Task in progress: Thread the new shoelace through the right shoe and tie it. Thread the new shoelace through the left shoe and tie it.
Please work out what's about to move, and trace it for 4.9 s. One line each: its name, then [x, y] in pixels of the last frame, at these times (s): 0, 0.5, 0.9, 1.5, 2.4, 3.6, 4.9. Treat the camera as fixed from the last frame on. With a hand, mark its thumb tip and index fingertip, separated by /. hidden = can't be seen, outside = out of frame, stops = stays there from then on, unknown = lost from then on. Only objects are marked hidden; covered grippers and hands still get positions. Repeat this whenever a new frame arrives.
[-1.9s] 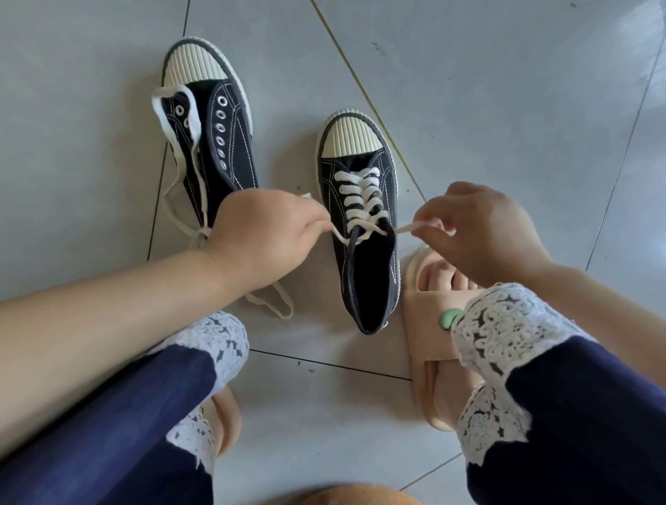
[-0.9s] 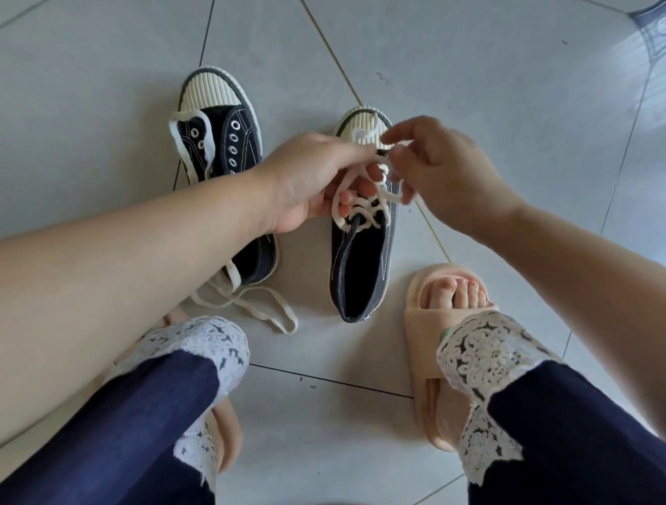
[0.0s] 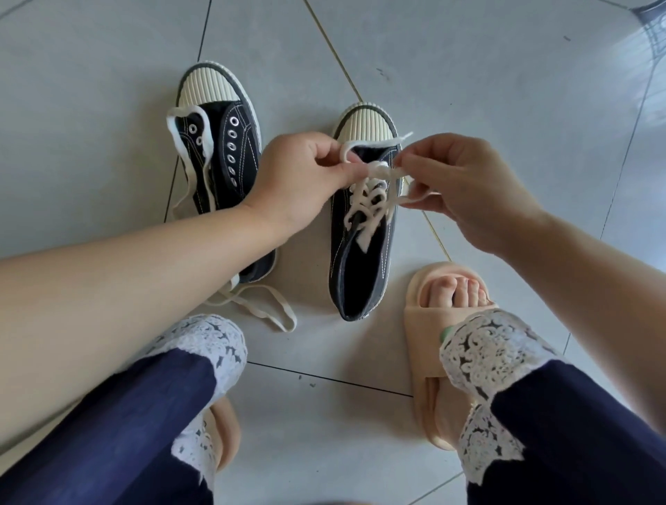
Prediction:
black canvas sneaker: [363, 212] [363, 212] [363, 212] [363, 212] [363, 212] [363, 212] [398, 148]
white shoelace: [370, 187] [368, 201] [370, 201] [368, 199] [372, 196] [411, 126] [411, 126]
left hand: [379, 166]/[367, 167] [323, 198]/[308, 209] [356, 221]/[343, 213] [340, 232]/[350, 236] [366, 202]/[385, 184] [337, 209]/[338, 179] [265, 197]/[271, 175]
right hand: [395, 162]/[393, 166] [427, 220]/[425, 225] [388, 219]/[395, 215] [403, 171]/[392, 160] [362, 207]/[368, 207] [403, 221]/[413, 194] [430, 165]/[437, 138]

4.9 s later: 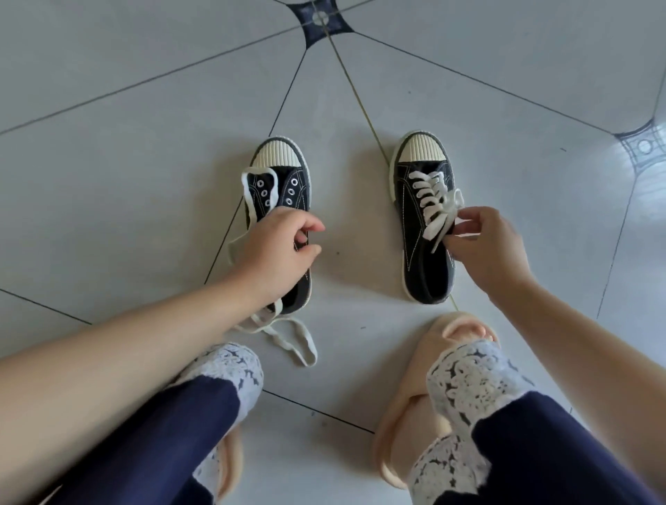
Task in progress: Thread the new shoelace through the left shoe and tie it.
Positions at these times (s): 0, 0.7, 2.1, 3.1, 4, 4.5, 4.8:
black canvas sneaker: [279, 224] [306, 245] [295, 256] [315, 264] stops
white shoelace: [260, 302] [260, 302] [219, 280] [251, 292] stops
left hand: [314, 244]/[322, 227] [287, 286]/[292, 248] [234, 198]/[215, 208] [286, 212]/[290, 207] [291, 219]/[291, 220] stops
right hand: [450, 235]/[456, 214] [331, 271]/[333, 253] [242, 345]/[228, 328] [320, 239]/[314, 217] [318, 243]/[309, 211] [316, 230]/[307, 207] [323, 226]/[308, 205]

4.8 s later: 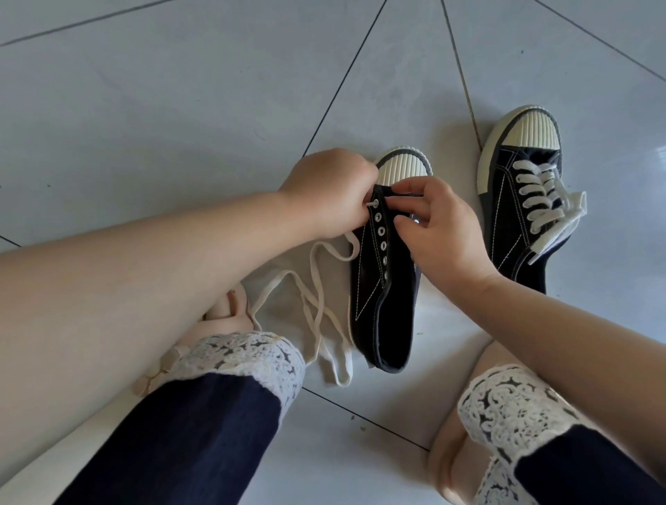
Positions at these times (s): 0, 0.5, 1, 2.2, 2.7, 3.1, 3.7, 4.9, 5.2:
black canvas sneaker: [387, 260] [388, 258] [388, 258] [391, 263] [394, 266] [381, 267] [384, 266] [398, 269] [405, 273]
white shoelace: [315, 292] [316, 289] [317, 288] [318, 303] [320, 303] [353, 217] [367, 218] [319, 304] [320, 306]
left hand: [361, 197]/[361, 197] [361, 205]/[358, 212] [372, 203]/[375, 199] [379, 212]/[380, 188] [384, 216]/[382, 193] [352, 222]/[354, 202] [395, 223]/[398, 211] [374, 235]/[383, 180] [378, 239]/[392, 184]
right hand: [400, 217]/[388, 188] [400, 213]/[395, 191] [389, 206]/[390, 182] [400, 208]/[407, 196] [390, 206]/[385, 200] [521, 183]/[513, 171] [448, 149]/[462, 153] [379, 210]/[375, 190] [399, 207]/[401, 217]

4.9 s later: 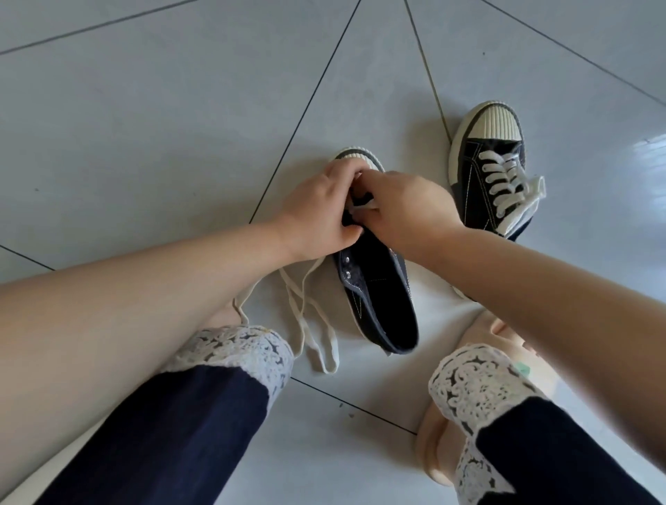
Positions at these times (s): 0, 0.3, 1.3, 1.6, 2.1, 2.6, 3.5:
white shoelace: [303, 293] [302, 293] [304, 274] [307, 259] [320, 275] [308, 287] [308, 301]
left hand: [352, 224]/[359, 172] [356, 228]/[366, 175] [357, 227]/[371, 186] [307, 185]/[337, 166] [372, 159]/[404, 198] [361, 184]/[366, 197] [362, 200]/[363, 209]
right hand: [356, 200]/[352, 183] [373, 196]/[375, 206] [308, 284]/[326, 292] [353, 228]/[351, 245] [388, 179]/[362, 170] [378, 215]/[375, 201] [395, 220]/[374, 201]

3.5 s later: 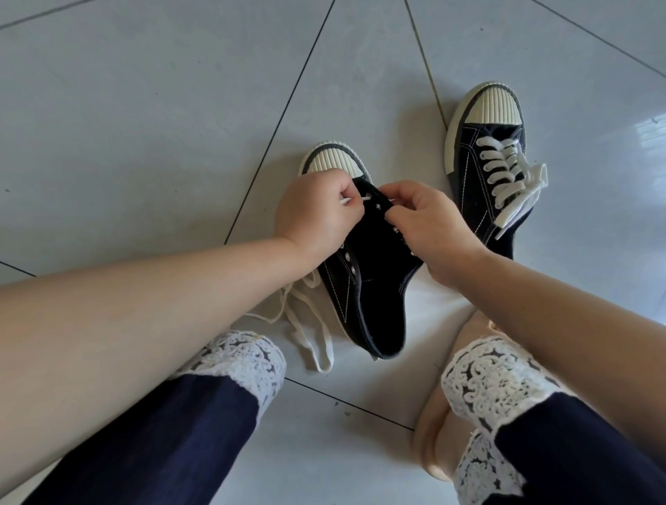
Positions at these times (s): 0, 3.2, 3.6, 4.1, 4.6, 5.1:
black canvas sneaker: [360, 250] [345, 257] [344, 257] [343, 263] stops
white shoelace: [298, 302] [366, 201] [340, 204] [373, 213] [375, 215] [346, 215]
left hand: [352, 193]/[354, 203] [352, 228]/[346, 184] [349, 230]/[340, 183] [360, 230]/[371, 197] [362, 232]/[376, 196] [293, 244]/[283, 252]
right hand: [388, 214]/[366, 194] [502, 71]/[495, 99] [351, 200]/[362, 204] [381, 199]/[389, 217] [414, 202]/[422, 217] [398, 190]/[408, 204]

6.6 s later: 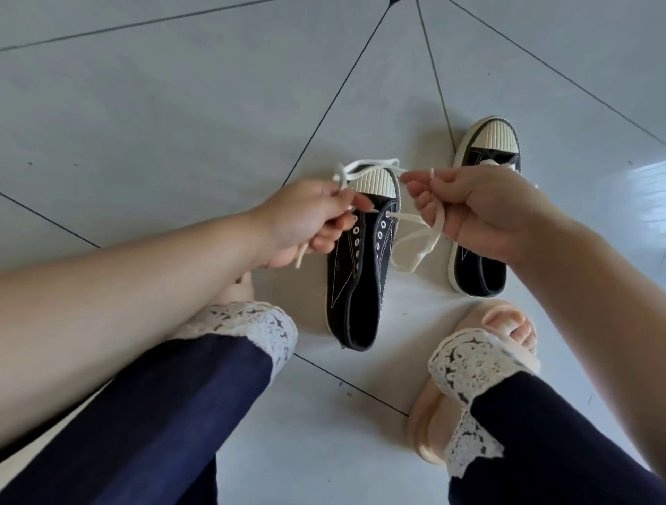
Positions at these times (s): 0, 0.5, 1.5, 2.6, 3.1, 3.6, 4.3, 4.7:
white shoelace: [380, 193] [382, 193] [361, 176] [360, 174] [360, 175] [361, 173] [344, 175] [327, 186]
left hand: [352, 196]/[368, 214] [366, 191]/[383, 197] [339, 219]/[351, 210] [337, 224]/[336, 216] [336, 225]/[337, 217] [341, 215]/[344, 215] [294, 189]/[302, 199] [282, 218]/[262, 207]
right hand: [420, 182]/[402, 178] [418, 166]/[401, 166] [371, 214]/[367, 216] [368, 210]/[361, 210] [367, 214]/[362, 214] [354, 215]/[355, 213] [353, 223]/[349, 205] [359, 227]/[354, 208]

